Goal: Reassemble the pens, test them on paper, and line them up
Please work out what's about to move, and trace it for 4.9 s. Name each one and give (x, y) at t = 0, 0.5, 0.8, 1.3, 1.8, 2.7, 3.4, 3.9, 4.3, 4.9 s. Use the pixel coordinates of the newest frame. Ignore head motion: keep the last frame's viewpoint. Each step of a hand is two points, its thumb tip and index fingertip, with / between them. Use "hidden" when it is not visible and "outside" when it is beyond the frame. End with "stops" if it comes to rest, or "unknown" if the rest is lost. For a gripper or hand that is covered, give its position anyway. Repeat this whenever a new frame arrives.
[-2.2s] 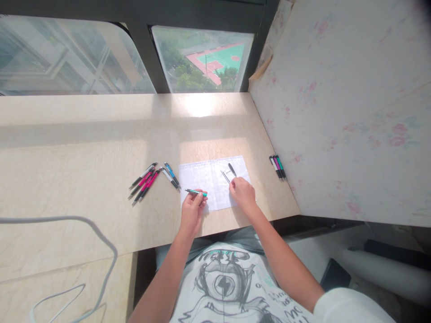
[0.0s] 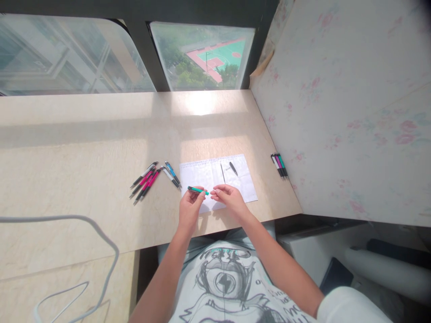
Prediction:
green pen barrel: (199, 191) (198, 195) (199, 190) (206, 173) (208, 175) (207, 172) (199, 174) (202, 191) (200, 189) (195, 188)
tiny pen clicker piece: (211, 193) (217, 172) (218, 176) (218, 176) (218, 176) (218, 176) (218, 176) (217, 176) stops
left hand: (205, 194)/(203, 190) (205, 198)/(203, 194) (207, 196)/(205, 192) (211, 178)/(208, 170) (214, 211)/(216, 215) (209, 176)/(202, 178) (200, 177)/(201, 181) (205, 193)/(206, 194) (204, 190)/(205, 190) (199, 190)/(200, 190)
right hand: (215, 191)/(214, 190) (220, 176)/(218, 173) (225, 187)/(220, 183) (234, 192)/(229, 187) (222, 205)/(225, 214) (228, 191)/(230, 201) (225, 183)/(225, 181) (220, 178)/(221, 179) (216, 180)/(217, 176) (215, 178)/(213, 179)

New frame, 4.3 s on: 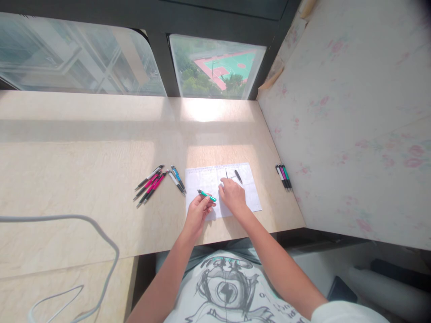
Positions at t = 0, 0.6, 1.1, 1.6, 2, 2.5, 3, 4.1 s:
tiny pen clicker piece: (221, 183) (220, 184) (224, 198) (224, 199) (223, 198) (223, 196) (222, 199) hidden
right hand: (222, 187)/(222, 183) (221, 185)/(218, 186) (226, 198)/(224, 199) (227, 202)/(223, 202) (229, 198)/(227, 198) (228, 200)/(222, 200) (226, 203)/(220, 201) (232, 187)/(232, 188)

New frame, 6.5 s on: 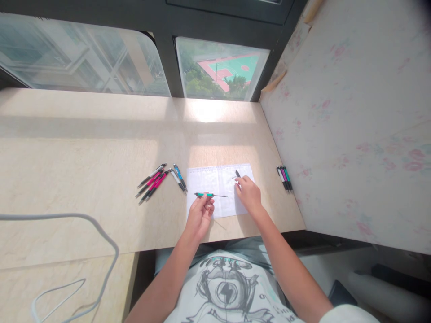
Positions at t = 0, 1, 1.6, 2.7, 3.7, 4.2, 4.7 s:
green pen barrel: (205, 195) (207, 193) hidden (209, 194) (209, 193) (215, 196) (214, 197)
black pen grip section: (238, 175) (238, 175) (238, 175) (238, 175) (247, 189) (234, 194) (231, 194)
small metal spring: (234, 179) (237, 188) (237, 189) (233, 191) (232, 191) hidden hidden
right hand: (238, 185)/(235, 182) (239, 189)/(238, 186) (243, 190)/(242, 189) (241, 189)/(240, 186) (254, 191)/(252, 188) (242, 194)/(240, 192) (239, 195)/(237, 193)

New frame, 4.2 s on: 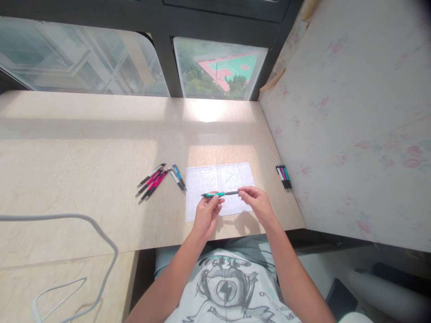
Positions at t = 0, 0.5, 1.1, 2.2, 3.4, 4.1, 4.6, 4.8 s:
green pen barrel: (213, 195) (212, 196) (211, 195) (210, 195) (212, 196) (211, 198) (229, 197) (248, 189)
black pen grip section: (232, 193) (229, 193) (228, 194) (227, 195) (228, 197) (228, 199) (228, 215) (237, 203)
left hand: (218, 196)/(216, 194) (218, 197)/(215, 195) (217, 196)/(215, 195) (216, 196)/(213, 194) (218, 198)/(216, 195) (217, 199)/(215, 197) (228, 206)/(231, 204) (226, 207)/(229, 204)
right hand: (240, 193)/(239, 191) (237, 194)/(235, 192) (236, 196)/(234, 193) (232, 198)/(230, 200) (235, 197)/(232, 201) (234, 196)/(237, 210) (226, 198)/(221, 197) (250, 184)/(245, 187)

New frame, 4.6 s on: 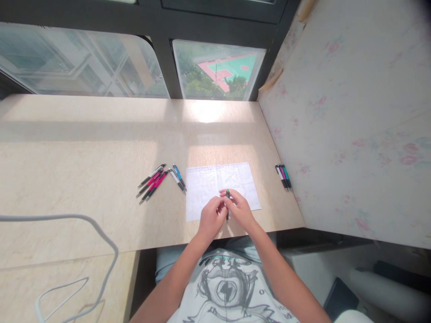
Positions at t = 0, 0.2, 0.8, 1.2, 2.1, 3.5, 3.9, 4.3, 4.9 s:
green pen barrel: (228, 196) (247, 189) (270, 189) (270, 189) (265, 181) (265, 184) (265, 184) (266, 182) (265, 170)
black pen grip section: (228, 214) (236, 202) (252, 197) (252, 198) (249, 191) (246, 190) (246, 190) (249, 189) (252, 163)
left hand: (228, 206)/(231, 203) (225, 207)/(228, 203) (212, 204)/(215, 202) stops
right hand: (225, 198)/(221, 196) (250, 183)/(244, 186) (283, 180)/(275, 193) (281, 179)/(275, 193) (275, 177)/(269, 179) (276, 179)/(271, 181) (277, 178)/(271, 181) (277, 176)/(271, 177) (258, 161)/(255, 163)

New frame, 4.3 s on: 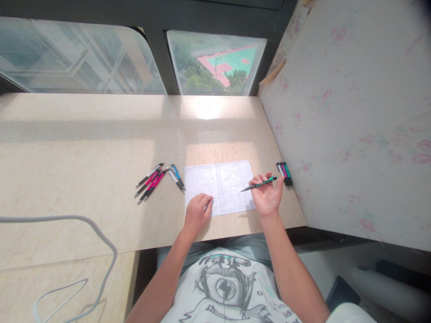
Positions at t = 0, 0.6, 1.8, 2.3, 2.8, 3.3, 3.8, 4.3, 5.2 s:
green pen barrel: (267, 181) (265, 168) (258, 161) (258, 161) (266, 161) (263, 171) (258, 173) (251, 177) (248, 177)
black pen grip section: (249, 188) (252, 161) hidden hidden hidden (259, 184) (255, 193) hidden hidden
right hand: (277, 175)/(272, 176) (258, 159)/(255, 161) (246, 158)/(247, 166) (248, 157)/(248, 165) (253, 156)/(252, 165) (260, 167)/(258, 165) (254, 173)/(256, 164) (250, 185)/(256, 175) (248, 185)/(252, 185)

